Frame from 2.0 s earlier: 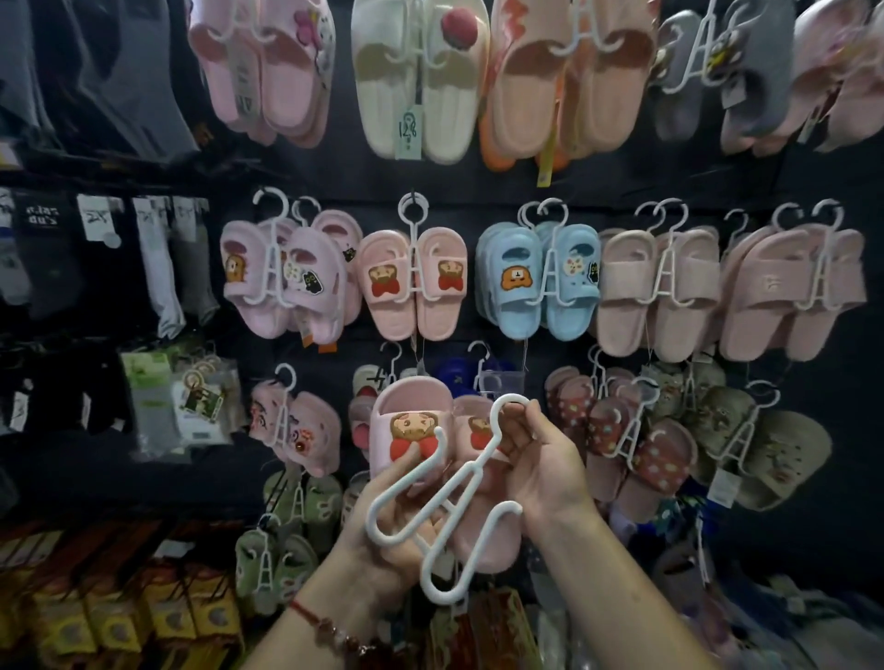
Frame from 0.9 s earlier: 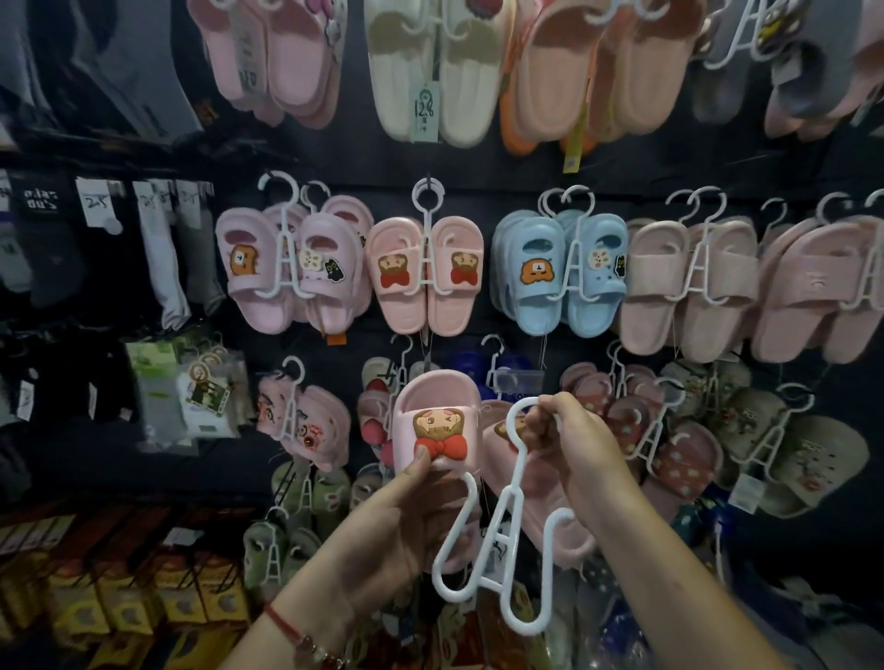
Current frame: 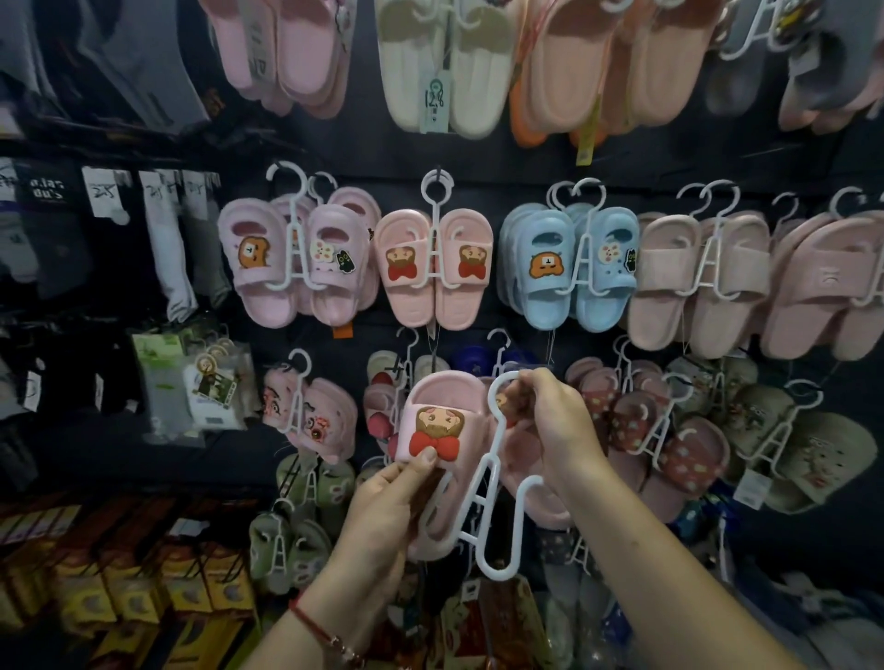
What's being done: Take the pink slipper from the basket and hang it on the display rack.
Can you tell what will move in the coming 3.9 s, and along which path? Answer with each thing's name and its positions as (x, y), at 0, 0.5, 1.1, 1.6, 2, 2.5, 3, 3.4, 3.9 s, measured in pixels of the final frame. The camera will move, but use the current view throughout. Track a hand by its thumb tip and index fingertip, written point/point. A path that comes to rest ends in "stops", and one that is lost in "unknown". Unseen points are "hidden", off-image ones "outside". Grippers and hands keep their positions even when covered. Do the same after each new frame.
pink slipper with red bow character: (441, 453) (436, 463) (427, 465) (400, 468) (387, 472) (379, 452) (405, 432) (430, 439) (396, 429)
pink slipper with red bow character: (533, 463) (522, 420) (514, 445) (509, 453) (491, 459) (484, 476) (495, 470) (520, 496) (500, 423)
white plastic slipper hanger: (488, 477) (497, 444) (486, 463) (455, 447) (437, 442) (426, 422) (460, 413) (491, 424) (459, 378)
left hand: (438, 456)/(451, 466) (418, 469)/(431, 474) (435, 483)/(450, 476) (420, 480)/(429, 470) (408, 477)/(412, 471) (398, 462)/(407, 452) (418, 461)/(423, 445) (442, 472)/(450, 460) (397, 456)/(367, 429)
right hand: (521, 378)/(505, 395) (534, 345)/(519, 360) (542, 352)/(504, 377) (532, 390)/(518, 390) (507, 398)/(493, 405) (506, 431)/(489, 437) (506, 453)/(491, 458) (497, 387)/(492, 414) (457, 334)/(456, 358)

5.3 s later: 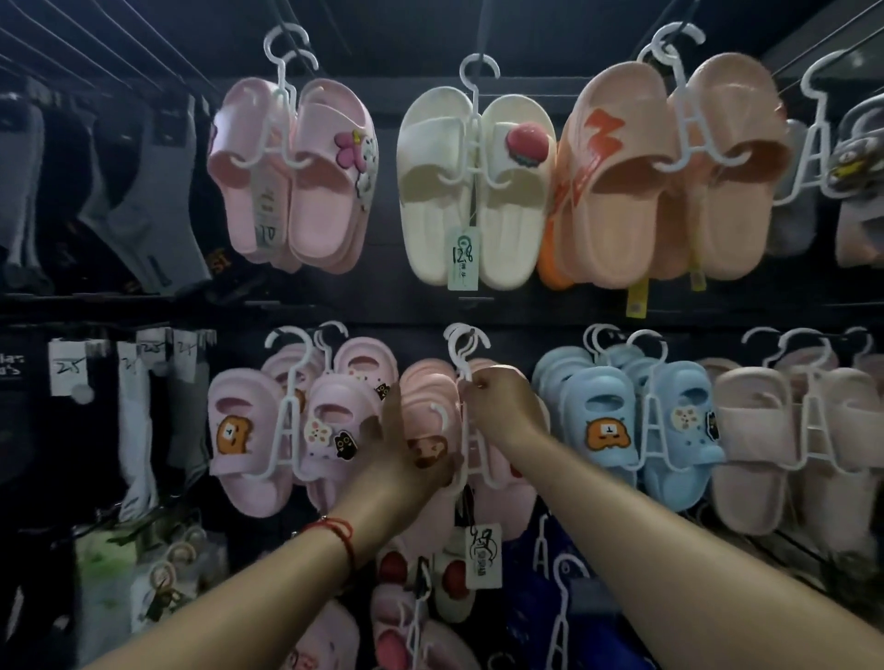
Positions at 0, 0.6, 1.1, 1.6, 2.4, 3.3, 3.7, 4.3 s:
pink slipper with red bow character: (427, 456) (341, 451) hidden hidden hidden hidden hidden hidden
pink slipper with red bow character: (503, 463) (472, 454) hidden hidden hidden hidden hidden hidden
white plastic slipper hanger: (467, 414) (436, 409) hidden hidden hidden hidden hidden hidden
left hand: (456, 453)/(394, 377) (413, 507)/(400, 425) outside outside outside outside unknown
right hand: (466, 383)/(473, 408) (438, 466)/(450, 451) outside unknown

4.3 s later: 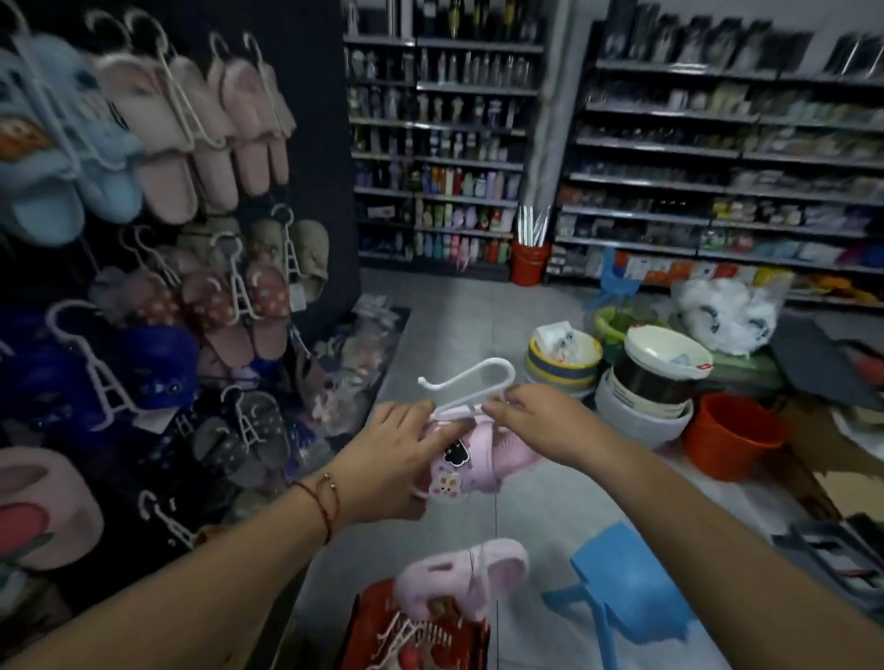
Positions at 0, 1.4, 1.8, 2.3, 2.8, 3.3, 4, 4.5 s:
light pink slipper with bear charm: (460, 580) (496, 515) (492, 514) (524, 531) (600, 543) (525, 442) (547, 457) (532, 402)
light pink slipper with bunny charm: (477, 456) (509, 336) (499, 345) (543, 388) (578, 369) (594, 328) (660, 366) (645, 468)
white plastic slipper hanger: (467, 394) (572, 292) (580, 322) (597, 266) (615, 236) (709, 181) (729, 237) (586, 364)
left hand: (414, 514)/(461, 417) (520, 317)/(465, 289) (496, 297)/(452, 306) (527, 347)/(479, 342) (576, 429)/(502, 386) (545, 477)/(484, 409) (513, 437)/(513, 438) (500, 380)/(487, 365)
right hand: (482, 403)/(509, 426) (585, 312)/(567, 329) (586, 363)/(569, 374) (592, 329)/(558, 331) (595, 293)/(588, 300) (669, 237)/(663, 243) (703, 292)/(683, 292) (596, 397)/(593, 397)

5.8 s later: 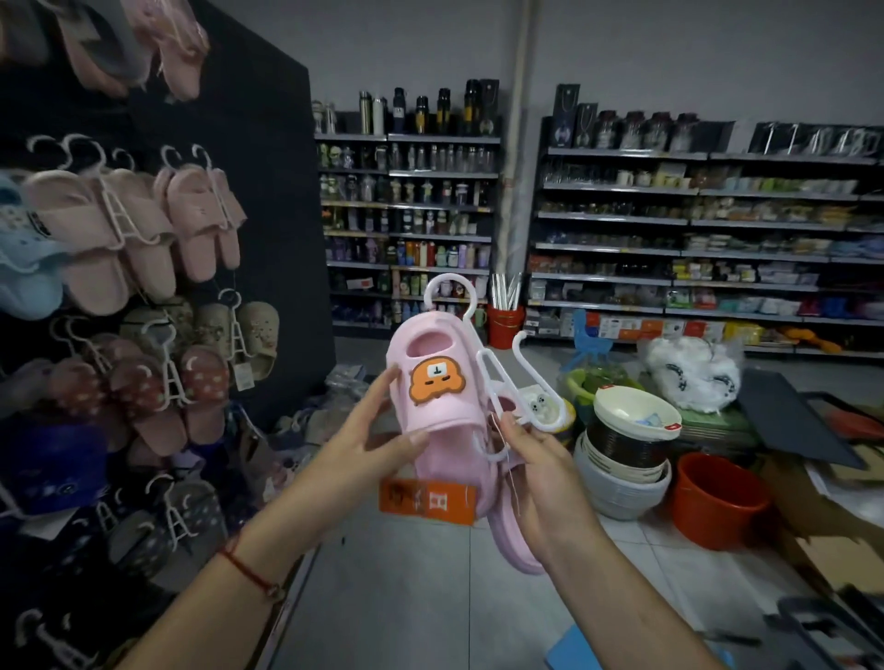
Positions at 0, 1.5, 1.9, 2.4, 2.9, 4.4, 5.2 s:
light pink slipper with bear charm: (441, 407) (398, 448) (401, 464) (380, 465) (365, 454) (228, 455) (142, 548)
light pink slipper with bunny charm: (515, 497) (505, 490) (513, 414) (472, 409) (455, 419) (317, 438) (271, 463)
white plastic slipper hanger: (493, 376) (430, 386) (456, 428) (433, 423) (408, 412) (265, 409) (199, 461)
left hand: (438, 439)/(403, 356) (453, 483)/(410, 379) (437, 536)/(436, 418) (423, 538)/(411, 421) (405, 518)/(384, 410) (241, 401)/(221, 353) (130, 477)/(58, 438)
right hand: (497, 415)/(476, 406) (532, 409)/(487, 407) (516, 404)/(510, 350) (473, 394)/(466, 354) (459, 425)/(441, 375) (258, 311)/(263, 352) (144, 366)/(168, 397)

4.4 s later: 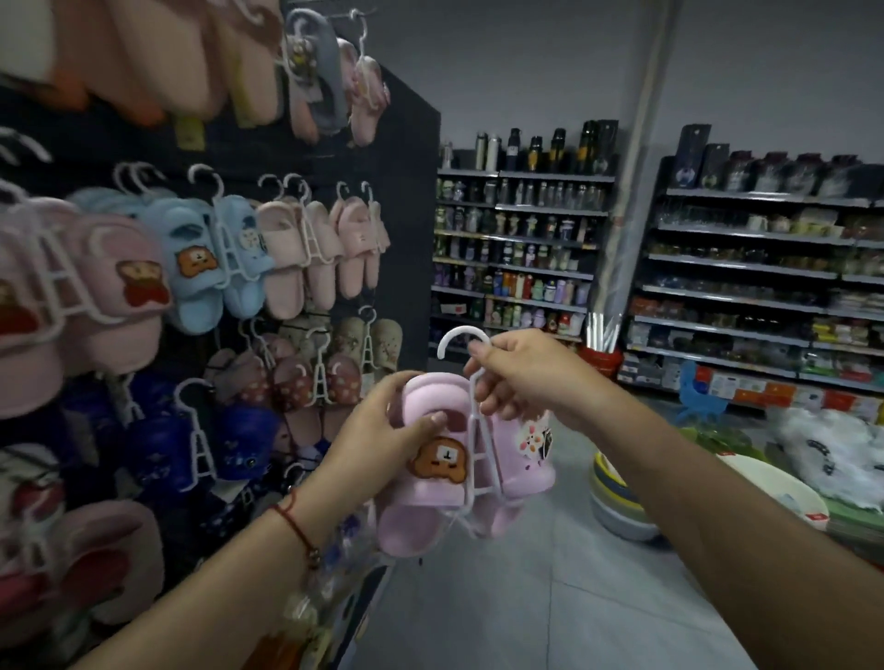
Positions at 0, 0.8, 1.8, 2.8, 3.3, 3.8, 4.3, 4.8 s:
light pink slipper with bear charm: (430, 463) (376, 532) hidden outside outside outside hidden hidden
light pink slipper with bunny charm: (517, 463) (479, 479) outside outside outside outside hidden hidden
white plastic slipper hanger: (477, 428) (429, 466) hidden outside outside outside hidden hidden
left hand: (446, 416)/(426, 370) (373, 469)/(328, 426) unknown
right hand: (474, 339)/(471, 376) (391, 376)/(405, 405) unknown

